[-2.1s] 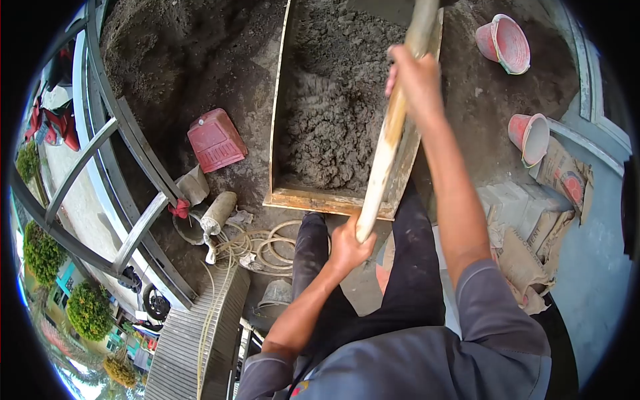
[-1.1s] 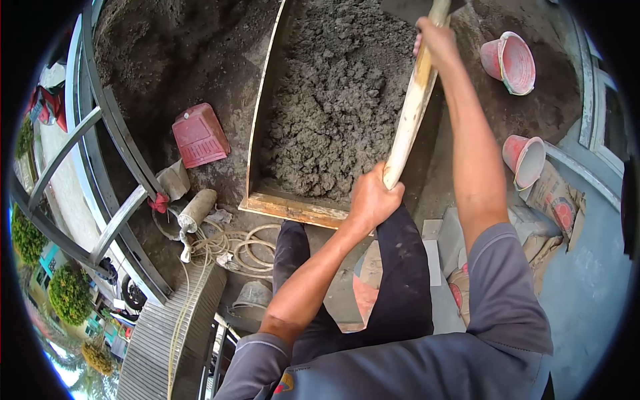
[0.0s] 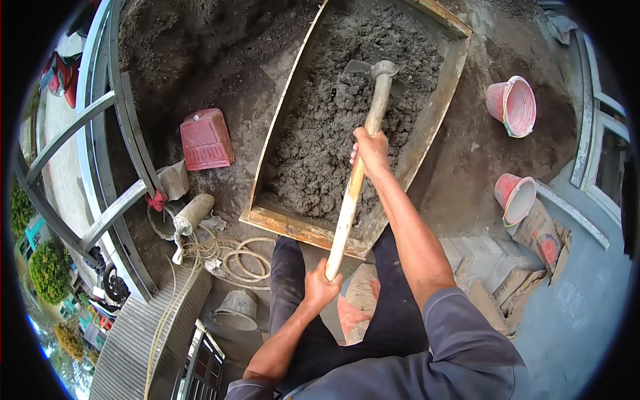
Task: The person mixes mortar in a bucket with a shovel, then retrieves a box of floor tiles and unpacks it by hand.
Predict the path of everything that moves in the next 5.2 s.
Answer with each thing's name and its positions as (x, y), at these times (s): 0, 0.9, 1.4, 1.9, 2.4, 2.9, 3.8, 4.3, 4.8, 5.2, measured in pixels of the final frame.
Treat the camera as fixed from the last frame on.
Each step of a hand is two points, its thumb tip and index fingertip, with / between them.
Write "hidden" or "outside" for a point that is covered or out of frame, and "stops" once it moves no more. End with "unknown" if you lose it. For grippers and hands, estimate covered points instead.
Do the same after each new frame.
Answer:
hoe with a wooden handle: (360, 165) (424, 95) (400, 143) (413, 107) (415, 125) (372, 148) (346, 235) (314, 207) (440, 144) (336, 239)
left hand: (336, 273)/(329, 268) (380, 209)/(370, 196) (369, 247)/(362, 234) (386, 185)/(379, 176) (364, 226)/(358, 214) (331, 249)/(322, 240) (301, 334)/(295, 327) (307, 308)/(299, 299) (387, 253)/(380, 233) (302, 342)/(295, 335)
right hand: (356, 130)/(363, 135) (427, 45)/(430, 52) (400, 109)/(404, 114) (416, 68)/(416, 75) (419, 93)/(419, 102) (374, 113)/(375, 117) (342, 207)/(346, 210) (308, 166)/(311, 172) (447, 83)/(447, 90) (336, 209)/(339, 211)

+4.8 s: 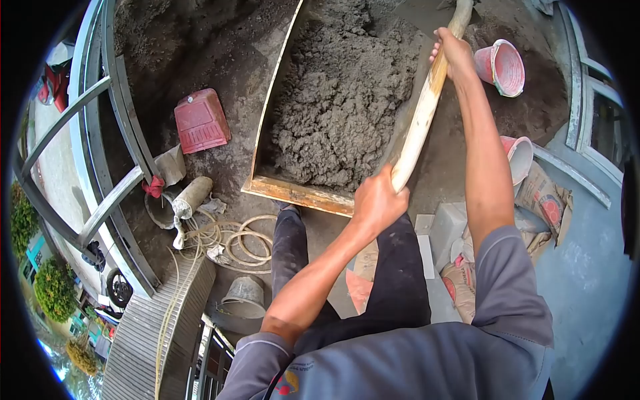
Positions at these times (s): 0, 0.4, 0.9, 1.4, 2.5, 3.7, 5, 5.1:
hoe with a wooden handle: (436, 80) (345, 187) (354, 88) (329, 174) (283, 188) (335, 171) (336, 194) (350, 159)
left hand: (400, 189)/(390, 172) (318, 306)/(309, 301) (332, 180)/(323, 169) (284, 288)/(278, 278) (255, 286)/(251, 282) (294, 259)/(291, 255) (311, 303)/(302, 291) (346, 258)/(334, 250)
right hand: (435, 31)/(435, 38) (341, 156)/(345, 160) (352, 56)/(356, 62) (325, 142)/(328, 149) (276, 168)/(278, 173) (332, 149)/(334, 154) (334, 164)/(336, 168) (343, 129)/(345, 136)

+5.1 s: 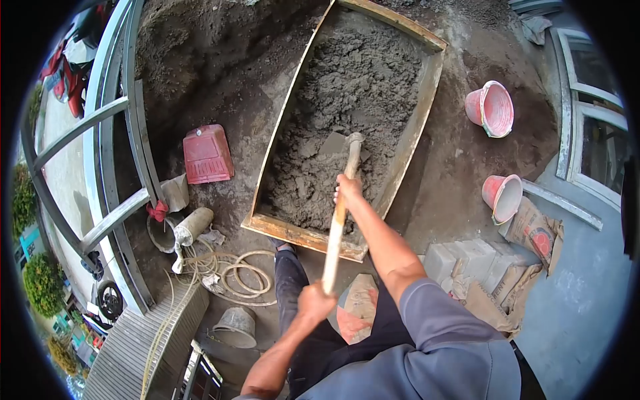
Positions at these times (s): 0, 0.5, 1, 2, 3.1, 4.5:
hoe with a wooden handle: (342, 205) (400, 109) (387, 107) (378, 182) (367, 188) (338, 254)
left hand: (334, 294)/(324, 286) (381, 210)/(369, 199) (367, 215)/(356, 202) (353, 277)/(344, 269) (349, 280)/(332, 278) (212, 312)/(214, 309)
right hand: (338, 177)/(339, 182) (397, 69)/(398, 78) (383, 63)/(386, 69) (377, 147)/(379, 152) (398, 181)/(394, 193) (385, 364)/(381, 360)

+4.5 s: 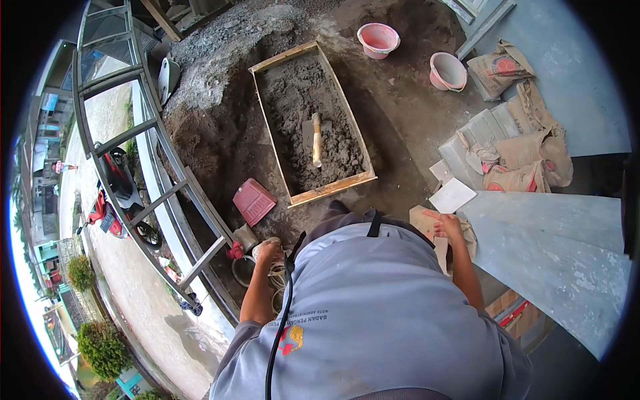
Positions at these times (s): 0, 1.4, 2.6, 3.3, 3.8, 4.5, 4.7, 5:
left hand: (277, 242)/(280, 245) (374, 161)/(368, 160) (453, 197)/(448, 192) (457, 231)/(454, 225) (464, 280)/(461, 273) (481, 299)/(478, 294) (493, 305)/(489, 301) (508, 301)/(504, 298)
right hand: (440, 216)/(436, 218) (400, 305)/(394, 305) (351, 311)/(345, 305) (363, 325)/(359, 319) (371, 363)/(368, 358) (384, 358)/(382, 355) (414, 368)/(411, 365) (444, 367)/(439, 365)

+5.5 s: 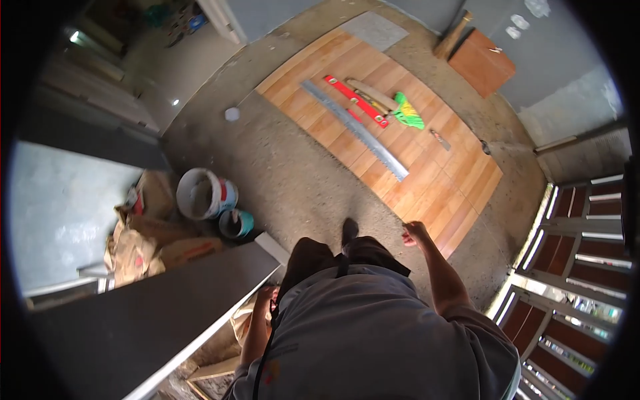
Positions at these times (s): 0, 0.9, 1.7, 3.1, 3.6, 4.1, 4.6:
left hand: (276, 287)/(276, 290) (254, 232)/(255, 235) (217, 194)/(220, 200) (145, 155)/(149, 158) (152, 171)/(154, 174) (127, 130)/(129, 133) (132, 127)/(131, 129)
right hand: (402, 224)/(403, 228) (392, 210)/(392, 215) (344, 157)/(347, 161) (226, 85)/(228, 88) (202, 85)/(205, 86) (189, 83)/(192, 85) (175, 53)/(176, 55)

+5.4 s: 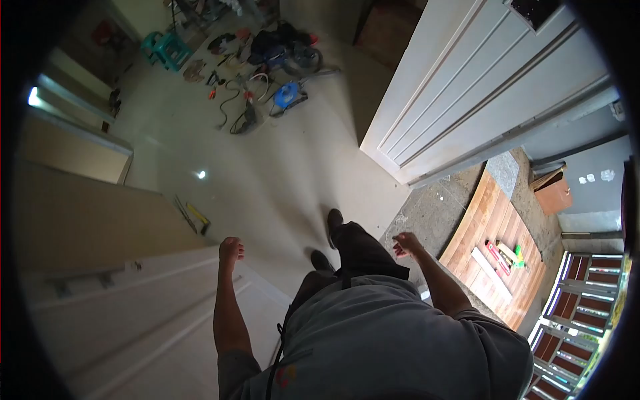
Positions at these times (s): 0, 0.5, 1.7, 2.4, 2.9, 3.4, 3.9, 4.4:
left hand: (240, 240)/(241, 242) (263, 225)/(264, 230) (282, 45)/(281, 50) (286, 54)/(284, 58) (329, 14)/(326, 16) (366, 6)/(364, 7) (384, 8)/(386, 6) (387, 13)/(392, 11)
right hand: (393, 237)/(394, 243) (385, 168)/(386, 175) (365, 90)/(366, 92) (384, 59)/(382, 63) (398, 40)/(397, 43) (400, 32)/(402, 36) (408, 25)/(410, 29) (410, 24)/(414, 25)

